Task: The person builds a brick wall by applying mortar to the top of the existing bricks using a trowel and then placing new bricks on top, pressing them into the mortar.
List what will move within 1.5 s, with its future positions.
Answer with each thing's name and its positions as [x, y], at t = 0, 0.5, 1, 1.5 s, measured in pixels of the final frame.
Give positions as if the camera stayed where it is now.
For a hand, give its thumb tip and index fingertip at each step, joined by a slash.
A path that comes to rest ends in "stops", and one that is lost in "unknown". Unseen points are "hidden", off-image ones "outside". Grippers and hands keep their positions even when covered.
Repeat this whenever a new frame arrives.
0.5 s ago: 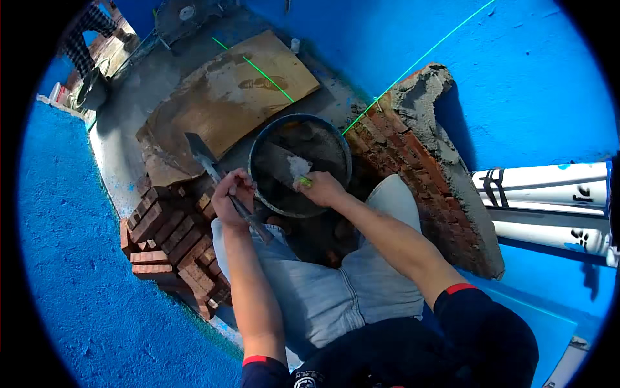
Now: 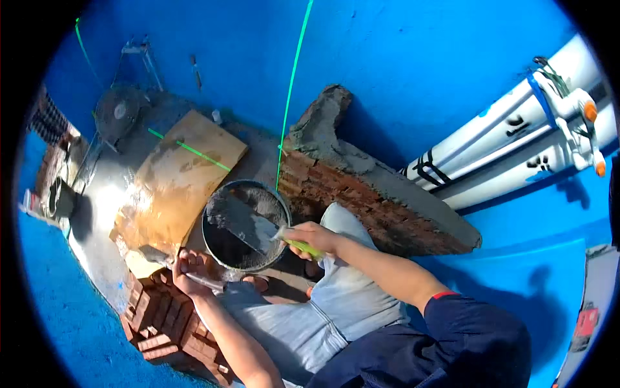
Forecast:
trowel with yellow-green handle: [260, 232] [366, 117] [378, 107] [352, 136]
metal brick cleaver: [176, 268] [188, 253] [183, 256] [188, 250]
left hand: [177, 256]/[184, 264] [189, 245]/[194, 257] [182, 249]/[189, 262] [188, 243]/[194, 257]
right hand: [287, 232]/[286, 244] [351, 143]/[360, 139] [387, 127]/[384, 133] [380, 134]/[375, 144]

